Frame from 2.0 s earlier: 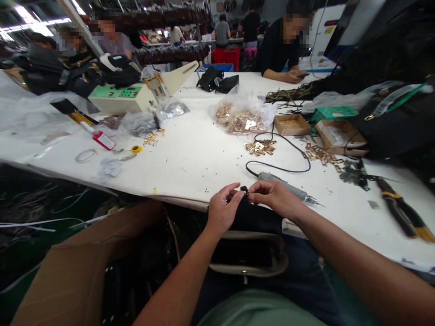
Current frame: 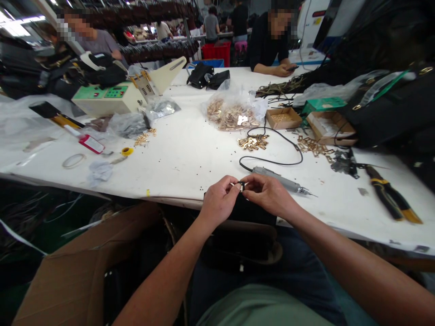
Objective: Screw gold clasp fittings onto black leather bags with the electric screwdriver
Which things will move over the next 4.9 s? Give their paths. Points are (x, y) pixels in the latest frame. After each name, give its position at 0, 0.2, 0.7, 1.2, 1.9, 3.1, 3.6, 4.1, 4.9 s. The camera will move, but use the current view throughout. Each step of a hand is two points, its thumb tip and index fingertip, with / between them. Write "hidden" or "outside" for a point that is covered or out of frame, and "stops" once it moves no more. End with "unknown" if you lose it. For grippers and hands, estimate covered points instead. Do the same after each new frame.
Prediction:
black leather bag: (243, 226) (243, 227) (243, 226) (243, 228) (244, 228) (277, 265) (269, 248) (267, 244) (272, 234)
gold clasp fitting: (242, 187) (242, 187) (244, 186) (244, 186) (244, 187) (271, 205) (259, 198) (258, 196) (260, 193)
left hand: (238, 186)/(240, 188) (238, 185)/(240, 188) (243, 188)/(244, 189) (240, 195)/(245, 188) (244, 196)/(244, 186) (276, 228)/(271, 223) (259, 211)/(260, 208) (259, 210)/(261, 207) (256, 207)/(262, 200)
right hand: (245, 193)/(239, 186) (246, 194)/(239, 186) (247, 195)/(243, 187) (247, 193)/(243, 185) (245, 186)/(244, 187) (270, 203)/(271, 205) (257, 194)/(259, 196) (261, 191)/(258, 188) (282, 185)/(277, 184)

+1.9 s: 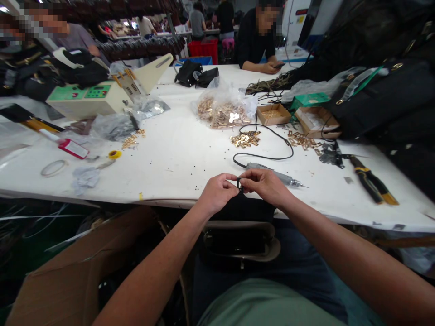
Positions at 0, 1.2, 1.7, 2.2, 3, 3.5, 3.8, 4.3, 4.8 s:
black leather bag: (242, 224) (275, 256) (267, 241) (264, 237) (269, 227) (269, 223) (271, 220) (268, 234) (266, 235)
gold clasp fitting: (239, 184) (267, 198) (255, 193) (253, 191) (255, 188) (254, 188) (254, 188) (254, 190) (253, 192)
gold clasp backing plate: hidden hidden hidden hidden hidden hidden (301, 139) (294, 148) (253, 184)
left hand: (240, 192)/(240, 182) (272, 220)/(267, 216) (255, 206)/(256, 203) (255, 205)/(257, 202) (252, 202)/(257, 196) (250, 201)/(257, 195) (250, 201)/(258, 194) (254, 205)/(258, 198) (255, 206)/(257, 199)
right hand: (241, 183)/(239, 183) (265, 197)/(267, 199) (253, 189)/(255, 192) (255, 187)/(253, 184) (276, 179)/(271, 178) (310, 148)/(309, 148) (304, 143)/(304, 141) (295, 148)/(296, 150) (255, 185)/(254, 186)

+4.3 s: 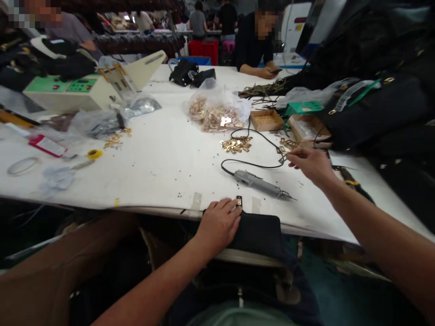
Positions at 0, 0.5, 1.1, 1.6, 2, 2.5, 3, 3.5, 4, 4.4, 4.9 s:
black leather bag: (250, 252) (247, 253) (249, 251) (247, 248) (247, 246) (247, 246) (246, 248) (248, 251) (251, 242) (251, 245) (253, 247)
gold clasp backing plate: (283, 158) (239, 195) (238, 199) stops
gray electric screwdriver: (262, 185) (262, 185) (262, 185) (262, 185) (262, 185) (262, 185) (262, 185) (262, 185) (258, 181) (330, 148) (336, 154)
right hand: (284, 158)/(285, 160) (241, 196)/(240, 197) (239, 197)/(238, 198) (242, 196)/(239, 196) (243, 196)/(240, 198) (242, 196)/(239, 198) (242, 196)/(240, 198) (241, 197)/(240, 199) (258, 187)/(260, 178) (325, 149)/(317, 153) (316, 148)/(317, 157)

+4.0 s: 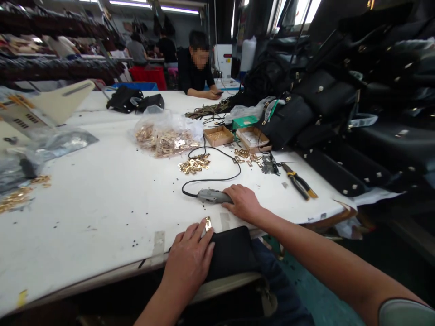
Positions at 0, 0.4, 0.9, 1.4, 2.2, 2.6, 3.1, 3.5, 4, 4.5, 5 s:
black leather bag: (228, 267) (229, 270) (230, 272) (229, 274) (227, 286) (226, 287) (227, 287) (227, 287) (226, 285) stops
gray electric screwdriver: (223, 197) (265, 156) (273, 158) (273, 159) (222, 190) (221, 191) (222, 191) (223, 191) (227, 181) (219, 183) (207, 188)
right hand: (224, 204)/(224, 194) (261, 158)/(259, 161) (258, 157)/(262, 163) (258, 156)/(262, 163) (204, 191)/(214, 197) (203, 191)/(213, 198) (204, 193)/(213, 200) (204, 194)/(213, 201) (207, 183)/(216, 191) (198, 188)/(205, 197) (185, 203)/(196, 212)

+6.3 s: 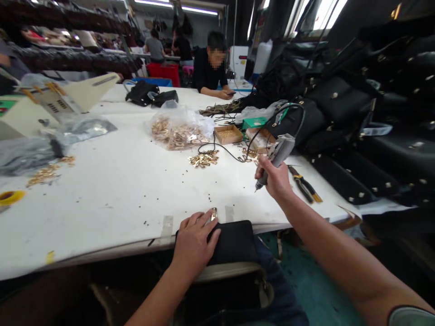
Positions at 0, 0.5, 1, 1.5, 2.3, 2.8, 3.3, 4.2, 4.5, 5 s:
gray electric screwdriver: (275, 159) (282, 155) (271, 162) (225, 184) (227, 184) (227, 184) (228, 185) (232, 185) (237, 179) (230, 180)
right hand: (259, 157)/(261, 169) (269, 150)/(271, 157) (259, 156)/(260, 165) (210, 183)/(217, 193) (212, 182)/(218, 194) (212, 184)/(218, 195) (211, 186)/(218, 198) (217, 184)/(222, 196) (221, 177)/(226, 189) (215, 180)/(219, 192)

